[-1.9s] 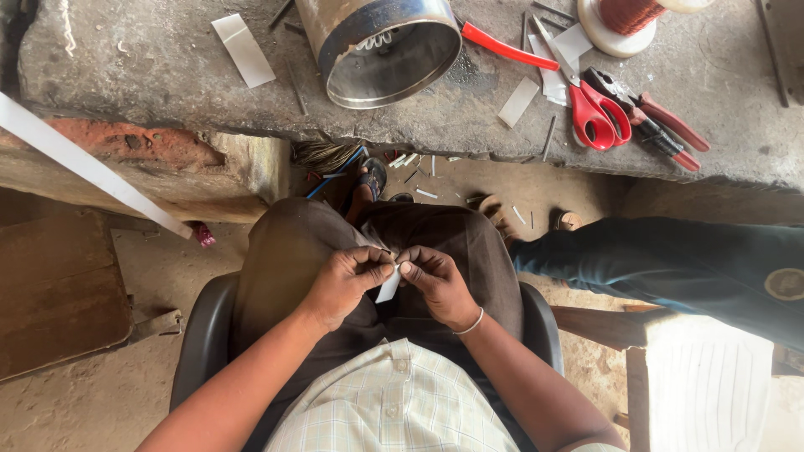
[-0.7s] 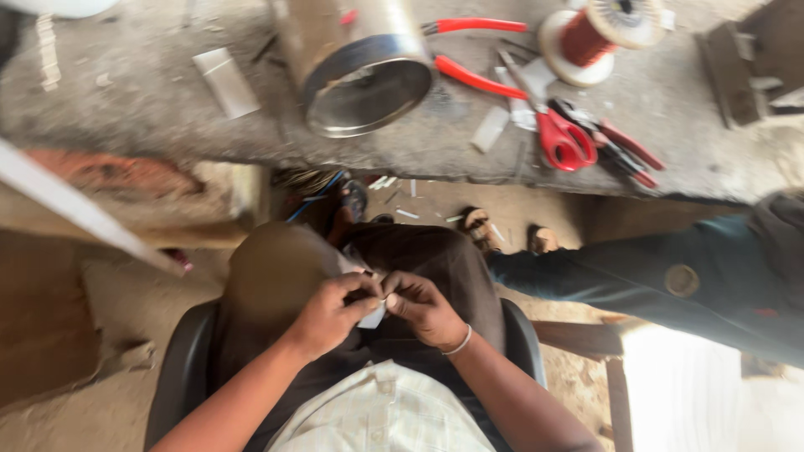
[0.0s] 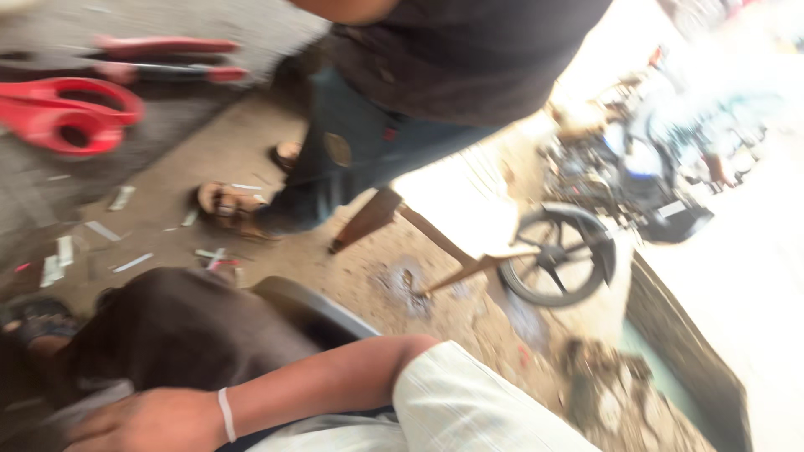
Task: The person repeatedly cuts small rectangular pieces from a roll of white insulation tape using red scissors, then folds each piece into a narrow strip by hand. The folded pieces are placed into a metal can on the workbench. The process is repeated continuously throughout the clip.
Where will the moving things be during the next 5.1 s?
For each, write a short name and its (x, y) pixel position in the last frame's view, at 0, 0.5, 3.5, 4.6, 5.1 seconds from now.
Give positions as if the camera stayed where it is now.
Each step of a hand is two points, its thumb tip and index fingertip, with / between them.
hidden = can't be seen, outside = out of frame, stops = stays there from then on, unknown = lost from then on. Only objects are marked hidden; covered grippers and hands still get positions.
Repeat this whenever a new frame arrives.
left hand: (164, 387)/(143, 382) outside outside unknown
right hand: outside outside outside outside outside/(76, 446)

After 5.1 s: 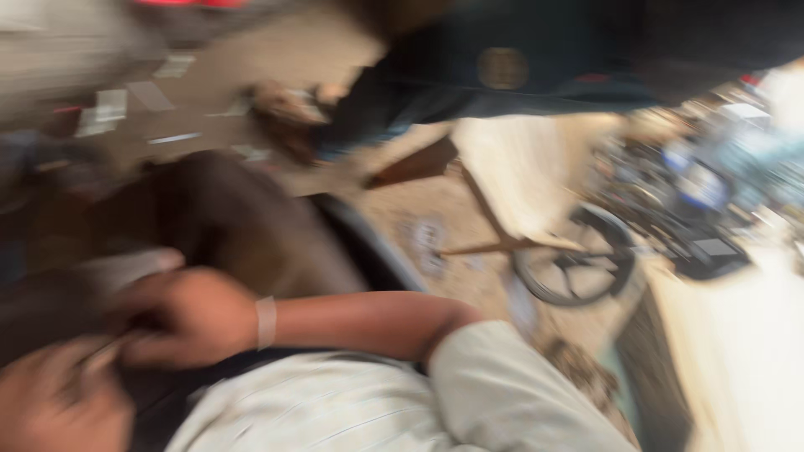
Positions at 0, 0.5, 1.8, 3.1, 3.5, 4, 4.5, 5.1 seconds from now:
small white insulation tape piece: hidden (105, 337) (107, 349) (88, 308) (82, 316) (84, 337) (80, 307) (98, 325)
left hand: (102, 342)/(105, 335) (93, 341)/(86, 342) (91, 346)/(83, 345) (38, 329)/(42, 326) (43, 350)/(31, 342) (54, 360)/(45, 366) (40, 334)/(44, 310) (82, 325)/(80, 314)
right hand: (127, 357)/(116, 323) (137, 321)/(130, 311) (136, 284)/(133, 278) (125, 285)/(135, 281) (129, 302)/(130, 288) (127, 313)/(120, 316) (127, 287)/(122, 278) (118, 343)/(91, 328)

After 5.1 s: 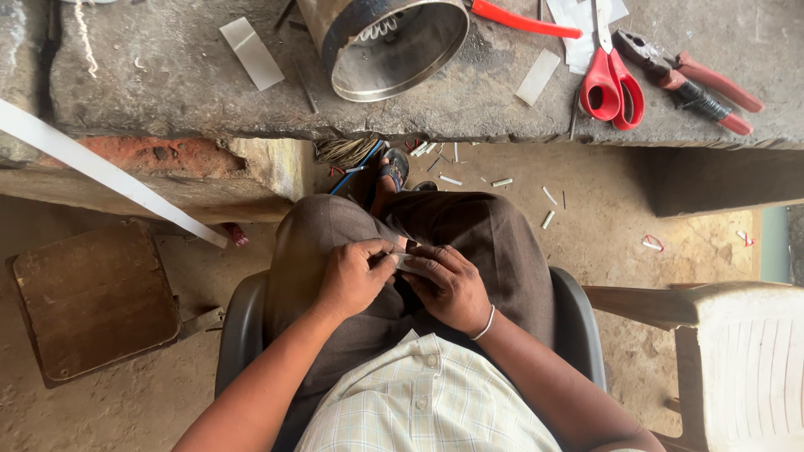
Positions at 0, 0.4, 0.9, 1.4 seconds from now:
left hand: (398, 257)/(398, 251) (406, 261)/(401, 248) (401, 260)/(394, 252) (388, 248)/(379, 246)
right hand: (407, 279)/(409, 261) (413, 280)/(415, 269) (408, 283)/(406, 274) (398, 286)/(389, 262)

